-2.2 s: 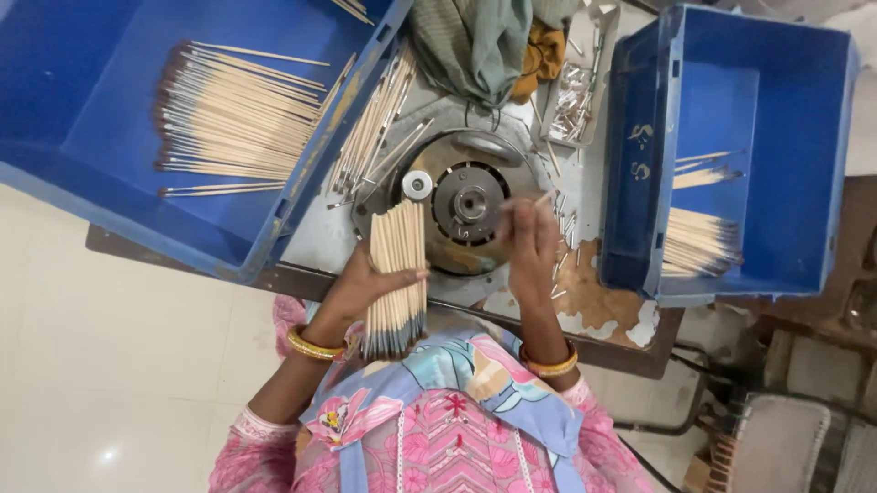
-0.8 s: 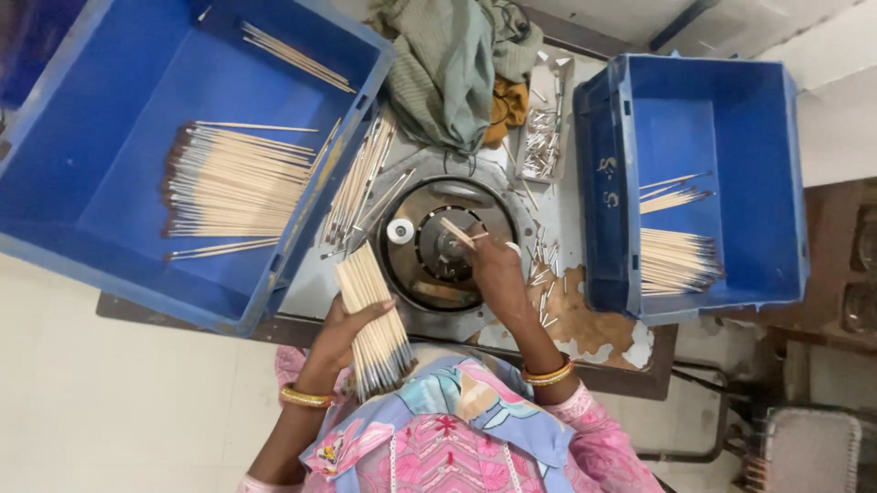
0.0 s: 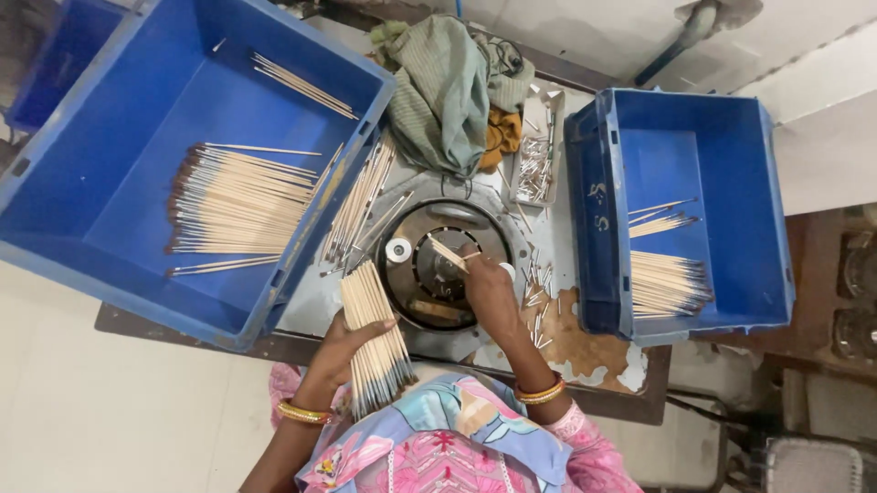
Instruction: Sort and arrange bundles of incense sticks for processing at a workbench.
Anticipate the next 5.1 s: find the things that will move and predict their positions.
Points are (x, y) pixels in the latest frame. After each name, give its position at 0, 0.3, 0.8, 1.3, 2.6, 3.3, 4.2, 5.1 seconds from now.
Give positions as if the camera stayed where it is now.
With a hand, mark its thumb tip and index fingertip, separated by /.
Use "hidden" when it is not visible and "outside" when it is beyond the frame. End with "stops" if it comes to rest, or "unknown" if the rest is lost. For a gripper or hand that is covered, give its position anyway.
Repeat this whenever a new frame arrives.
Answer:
large bundle of dark-tipped wooden sticks: (373, 336) (387, 327) (369, 332) (381, 312) (376, 338) (369, 337) (374, 331) (387, 320)
small bunch of wooden sticks: (455, 259) (436, 300) (453, 256) (508, 267) (455, 285) (450, 264) (457, 273) (420, 307)
left hand: (389, 324)/(386, 308) (411, 328)/(406, 298) (384, 319)/(383, 304) (411, 309)/(404, 287) (398, 329)/(392, 309) (384, 323)/(384, 310) (393, 324)/(389, 304) (409, 328)/(409, 302)
right hand: (470, 272)/(465, 257) (453, 299)/(444, 285) (468, 273)/(465, 256) (480, 287)/(475, 270) (450, 299)/(445, 277) (466, 278)/(455, 258) (448, 295)/(441, 275) (441, 315)/(439, 297)

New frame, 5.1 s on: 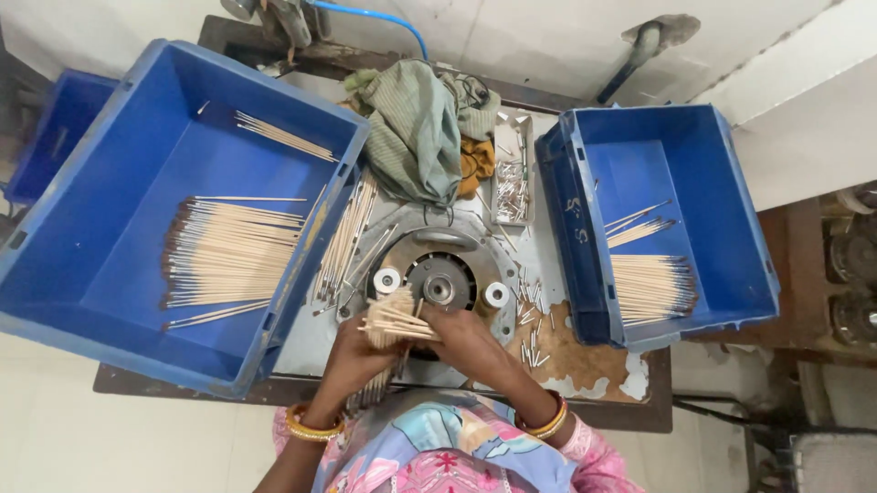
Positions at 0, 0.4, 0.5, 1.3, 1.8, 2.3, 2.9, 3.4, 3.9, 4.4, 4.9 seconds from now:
large bundle of dark-tipped wooden sticks: (381, 342) (368, 359) (368, 366) (370, 360) (374, 338) (372, 358) (371, 355) (375, 333) (372, 352) (374, 357) (381, 339)
small bunch of wooden sticks: (411, 326) (436, 282) (434, 283) (438, 281) (477, 276) (447, 289) (435, 277) (477, 277) (452, 284) (441, 281) (420, 315)
left hand: (403, 348)/(402, 323) (382, 337)/(380, 324) (379, 344)/(374, 328) (382, 343)/(380, 327) (403, 335)/(394, 315) (391, 342)/(388, 327) (384, 338)/(383, 327) (400, 333)/(396, 314) (393, 345)/(386, 327) (386, 327)/(385, 321) (407, 343)/(405, 315)
right hand: (433, 332)/(429, 314) (459, 295)/(451, 273) (455, 294)/(446, 274) (455, 294)/(450, 277) (461, 303)/(460, 290) (441, 310)/(432, 294) (457, 292)/(450, 274) (457, 307)/(456, 293) (445, 305)/(437, 289) (465, 290)/(455, 267) (436, 327)/(437, 312)

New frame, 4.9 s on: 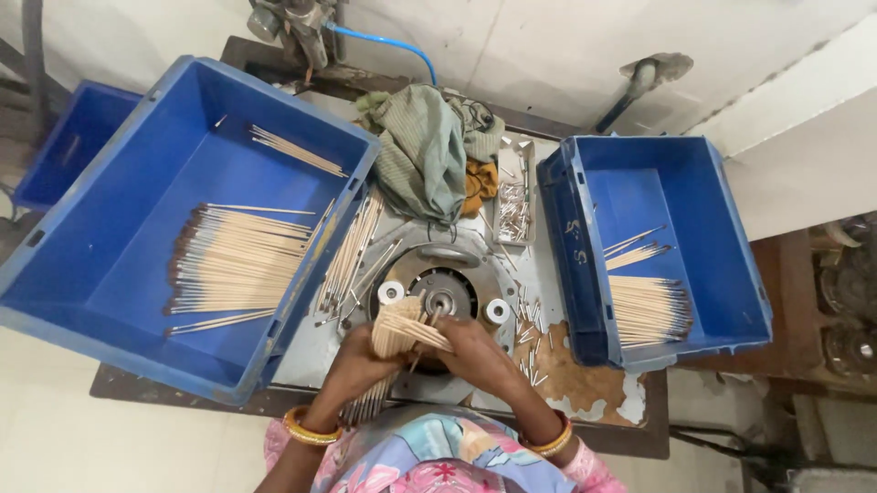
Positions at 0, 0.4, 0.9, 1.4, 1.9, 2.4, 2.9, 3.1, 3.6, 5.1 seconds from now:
large bundle of dark-tipped wooden sticks: (382, 355) (368, 375) (380, 355) (369, 375) (373, 374) (381, 362) (366, 384) (378, 375) (368, 381) (376, 357)
small bunch of wooden sticks: (422, 333) (434, 299) (477, 309) (444, 306) (439, 310) (417, 341) (438, 309) (441, 315) (438, 313) (446, 302)
left hand: (408, 360)/(407, 333) (384, 358)/(385, 349) (406, 353)/(402, 332) (389, 363)/(387, 349) (390, 346)/(386, 338) (400, 368)/(398, 344) (380, 367)/(380, 356) (395, 367)/(391, 346) (383, 359)/(380, 347) (400, 345)/(397, 336)
right hand: (437, 345)/(438, 330) (455, 313)/(451, 291) (460, 331)/(455, 319) (443, 321)/(441, 304) (465, 318)/(456, 296) (429, 352)/(424, 337) (455, 319)/(450, 297) (434, 333)/(434, 312) (457, 320)/(453, 297) (470, 320)/(467, 308)

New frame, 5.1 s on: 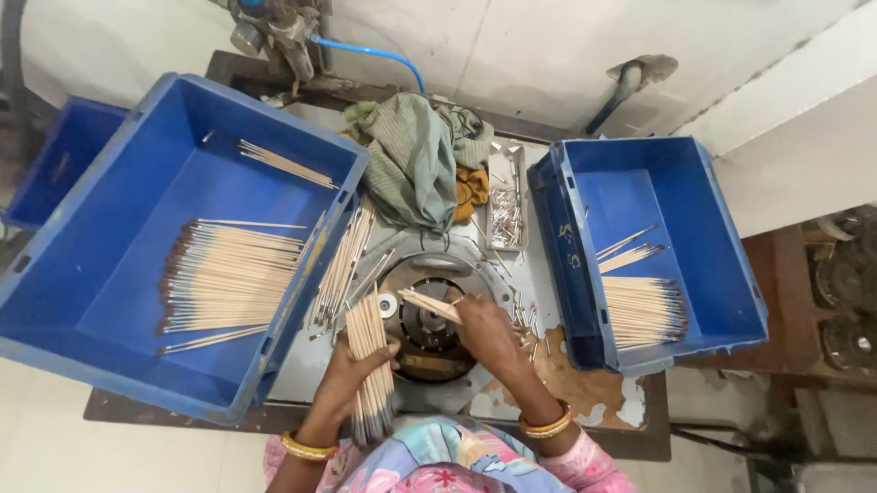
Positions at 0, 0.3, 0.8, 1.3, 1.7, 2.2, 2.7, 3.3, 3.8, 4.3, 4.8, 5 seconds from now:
large bundle of dark-tipped wooden sticks: (370, 366) (358, 389) (366, 367) (372, 383) (373, 383) (378, 376) (362, 388) (366, 367) (366, 380) (361, 389) (374, 379) (369, 371)
small bunch of wooden sticks: (437, 307) (428, 316) (439, 310) (425, 333) (433, 316) (411, 354) (430, 316) (447, 299) (431, 321) (430, 316) (423, 346) (439, 303)
left hand: (393, 353)/(390, 344) (371, 371)/(372, 361) (390, 355)/(385, 346) (394, 374)/(389, 357) (388, 362)/(386, 351) (399, 377)/(396, 355) (374, 372)/(371, 361) (389, 360)/(389, 352) (386, 374)/(383, 357) (374, 361)/(372, 356) (395, 376)/(395, 355) (390, 361)/(388, 350)
right hand: (462, 323)/(458, 311) (442, 323)/(436, 305) (458, 326)/(452, 313) (422, 342)/(426, 327) (453, 327)/(449, 301) (423, 359)/(424, 339) (451, 327)/(443, 305) (452, 321)/(450, 301) (424, 338)/(427, 320) (450, 322)/(444, 298) (420, 358)/(425, 341) (456, 320)/(454, 302)

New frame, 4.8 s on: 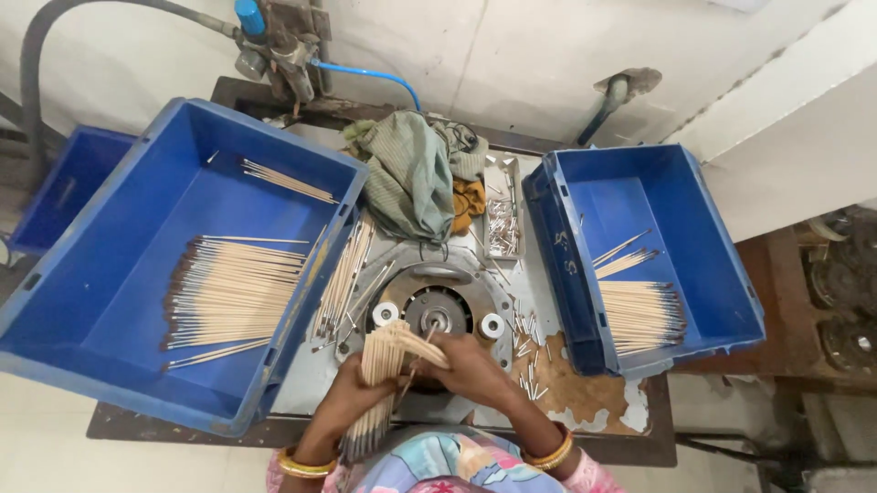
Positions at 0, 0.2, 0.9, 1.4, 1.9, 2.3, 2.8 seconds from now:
large bundle of dark-tipped wooden sticks: (375, 383) (370, 375) (374, 388) (366, 392) (368, 376) (371, 385) (401, 374)
small bunch of wooden sticks: (423, 349) (439, 306) (445, 336) (427, 316) (446, 306) (430, 316) (479, 326)
left hand: (396, 380)/(396, 358) (391, 364)/(389, 354) (403, 382)/(399, 365) (378, 381)/(379, 369) (392, 366)/(390, 357) (388, 371)/(382, 361) (420, 363)/(419, 353)
right hand: (420, 361)/(425, 344) (456, 323)/(454, 305) (430, 350)/(439, 337) (440, 327)/(438, 304) (453, 325)/(453, 307) (449, 325)/(447, 309) (453, 329)/(458, 339)

